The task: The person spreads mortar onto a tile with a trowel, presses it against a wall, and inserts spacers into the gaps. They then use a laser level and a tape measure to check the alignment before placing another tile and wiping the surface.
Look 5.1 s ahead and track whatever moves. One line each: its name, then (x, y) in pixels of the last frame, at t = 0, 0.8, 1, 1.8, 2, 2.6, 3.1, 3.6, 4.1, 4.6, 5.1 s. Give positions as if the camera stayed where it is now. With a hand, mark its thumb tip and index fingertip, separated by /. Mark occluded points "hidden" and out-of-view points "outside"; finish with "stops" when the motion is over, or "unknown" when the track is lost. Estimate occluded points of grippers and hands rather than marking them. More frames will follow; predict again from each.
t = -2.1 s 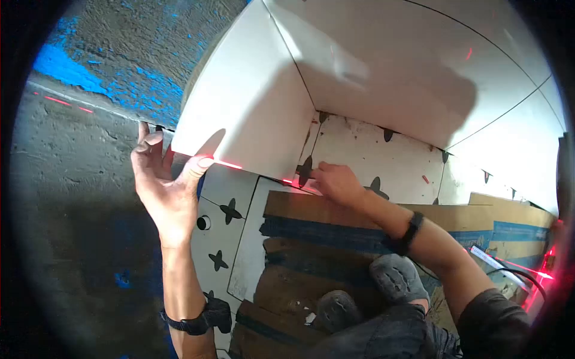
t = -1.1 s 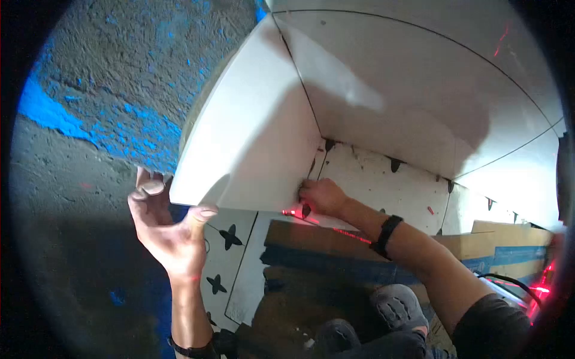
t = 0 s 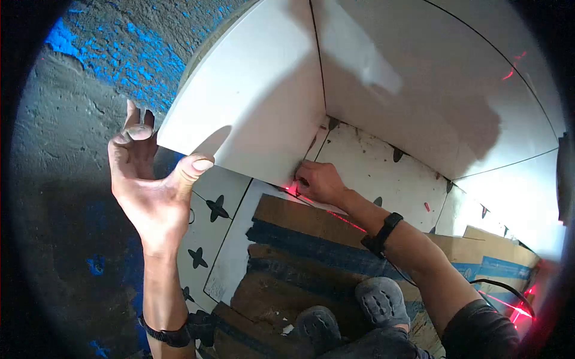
left hand: (210, 160)/(148, 128) (197, 152)/(151, 126) (205, 153)/(152, 122) (205, 154)/(153, 127) (210, 152)/(152, 119) (212, 158)/(152, 127) (214, 156)/(151, 125) (213, 157)/(152, 125) (213, 155)/(152, 124) (212, 154)/(152, 125) (217, 162)/(155, 134)
right hand: (300, 186)/(302, 179) (303, 183)/(305, 178) (302, 183)/(305, 177) (416, 206)/(421, 203) (367, 197)/(373, 193) (301, 182)/(301, 176) (298, 179)/(301, 174) (300, 180)/(300, 175) stops

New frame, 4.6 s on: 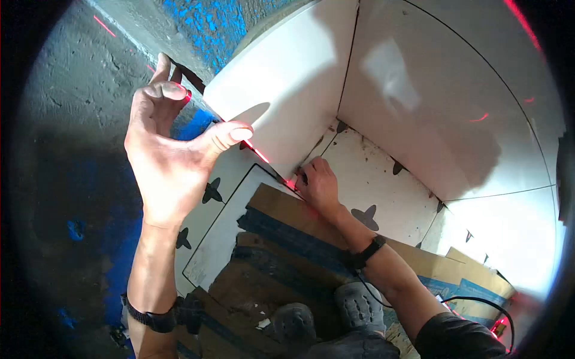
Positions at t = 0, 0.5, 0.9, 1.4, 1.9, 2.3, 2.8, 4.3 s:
left hand: (245, 129)/(184, 87) (248, 138)/(185, 97) (229, 134)/(184, 91) (192, 53)/(192, 64) (212, 67)/(199, 64) (210, 70)/(197, 68) (205, 68)/(188, 65) (215, 65)/(197, 67)

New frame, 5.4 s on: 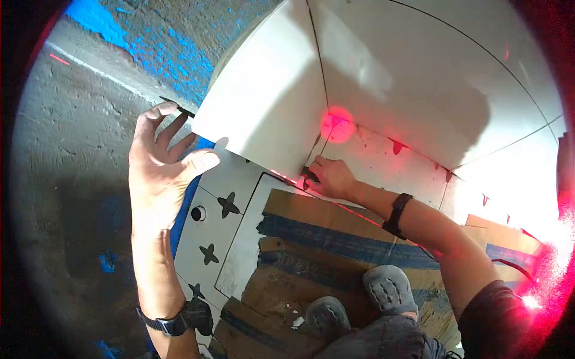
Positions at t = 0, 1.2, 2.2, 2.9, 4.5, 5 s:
left hand: (219, 153)/(175, 104) (189, 142)/(171, 116) (177, 112)/(176, 106) (170, 116)/(176, 108) unknown
right hand: (310, 183)/(316, 173) (310, 175)/(311, 167) (320, 185)/(318, 176) (430, 325)/(440, 319) unknown

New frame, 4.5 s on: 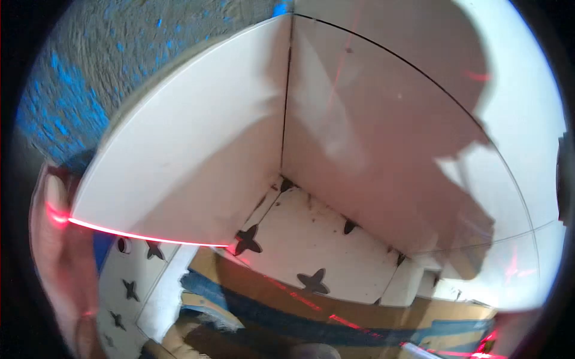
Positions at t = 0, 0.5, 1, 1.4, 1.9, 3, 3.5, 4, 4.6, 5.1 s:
large white wall tile: hidden hidden (210, 123) (194, 143) (198, 137) (176, 136) (178, 135) (181, 140) (178, 149) (205, 147)

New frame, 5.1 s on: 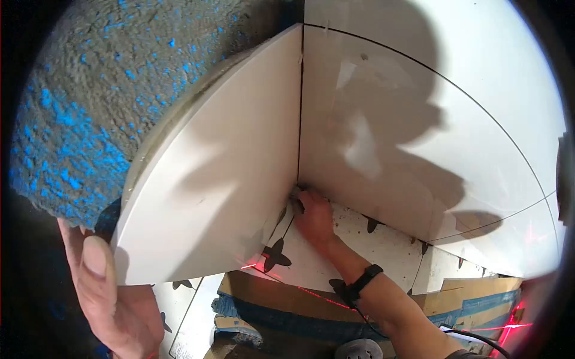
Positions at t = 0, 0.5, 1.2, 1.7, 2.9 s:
large white wall tile: (225, 171) (233, 178) (240, 177) (190, 189) (225, 180)
left hand: (75, 250)/(78, 194) (89, 279)/(70, 182) (139, 314)/(73, 174) (162, 321)/(74, 173) (191, 274)/(77, 182)
right hand: (296, 207)/(299, 195) (292, 211)/(295, 191) (300, 202)/(300, 194) (295, 133)/(293, 101) (268, 206)/(268, 183)

